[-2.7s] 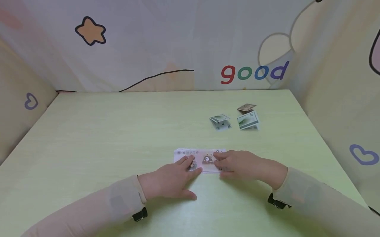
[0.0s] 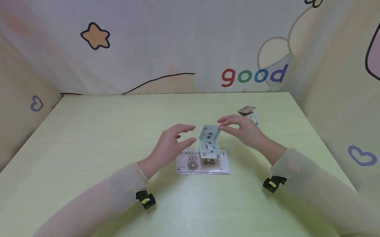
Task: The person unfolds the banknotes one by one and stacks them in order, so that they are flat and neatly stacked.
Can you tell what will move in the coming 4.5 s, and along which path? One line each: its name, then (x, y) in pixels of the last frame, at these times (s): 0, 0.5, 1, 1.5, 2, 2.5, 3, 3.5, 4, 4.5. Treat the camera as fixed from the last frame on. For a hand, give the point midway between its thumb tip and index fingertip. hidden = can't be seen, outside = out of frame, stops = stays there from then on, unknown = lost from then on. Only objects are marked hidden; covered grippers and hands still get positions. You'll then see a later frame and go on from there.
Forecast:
green banknote: (210, 142) (202, 154) (197, 153) (202, 145) (203, 148) (202, 153) (201, 154) (201, 155) (200, 159) (204, 161)
left hand: (197, 134) (203, 137) (198, 136) (196, 131) (195, 133) (196, 149) (198, 153) (198, 154) (199, 171) (205, 176)
right hand: (220, 128) (211, 137) (206, 137) (204, 147) (209, 149) (210, 150) (210, 151) (209, 154) (208, 160) (217, 169)

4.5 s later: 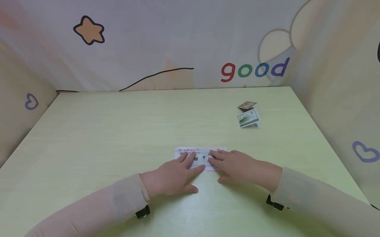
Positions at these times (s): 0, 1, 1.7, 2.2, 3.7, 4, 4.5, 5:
green banknote: (249, 118) (249, 118) (249, 118) (249, 118) (248, 118) (241, 121) (226, 123) (209, 134)
left hand: (202, 174) (202, 174) (204, 177) (204, 178) (205, 165) (205, 154) (210, 137) (213, 130)
right hand: (214, 166) (216, 170) (217, 169) (222, 158) (253, 119) (249, 119) (236, 122) (221, 134)

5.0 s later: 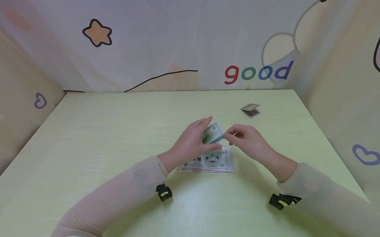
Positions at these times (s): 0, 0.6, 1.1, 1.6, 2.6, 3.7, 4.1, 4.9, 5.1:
green banknote: (213, 135) (208, 138) (210, 144) (208, 142) (207, 153) (204, 160) stops
left hand: (216, 131) (214, 131) (212, 131) (200, 139) (199, 152) (204, 176) (205, 176) (207, 181) unknown
right hand: (225, 135) (214, 138) (214, 145) (219, 143) (216, 149) (217, 167) (220, 168) (221, 167) (223, 160)

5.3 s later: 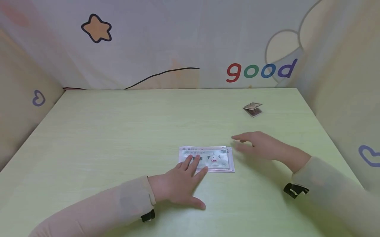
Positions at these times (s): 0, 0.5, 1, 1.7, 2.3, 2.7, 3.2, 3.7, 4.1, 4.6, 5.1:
brown banknote: (252, 109) (252, 109) (251, 108) (250, 112) (236, 120) (218, 138) (210, 144) (212, 137) (211, 138) stops
left hand: (208, 181) (208, 180) (209, 171) (208, 161) (209, 146) (213, 133) (213, 137) (209, 134) (205, 133) (204, 134) (201, 130)
right hand: (233, 142) (251, 119) (253, 110) (251, 107) (241, 114) (225, 130) (216, 133) (216, 131) (209, 141) (211, 143) (215, 145)

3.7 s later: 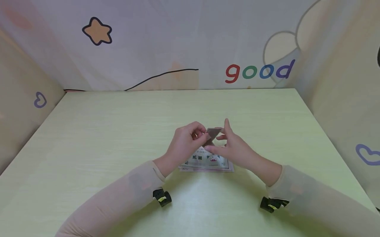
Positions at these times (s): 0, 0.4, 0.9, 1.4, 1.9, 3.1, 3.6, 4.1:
brown banknote: (211, 137) (210, 138) (209, 139) (209, 140) (209, 149) (206, 159) stops
left hand: (208, 134) (204, 133) (203, 135) (200, 131) (202, 146) (199, 160) (203, 172) (201, 172)
right hand: (215, 131) (208, 141) (210, 143) (214, 145) (215, 148) (214, 160) (213, 160) (216, 169)

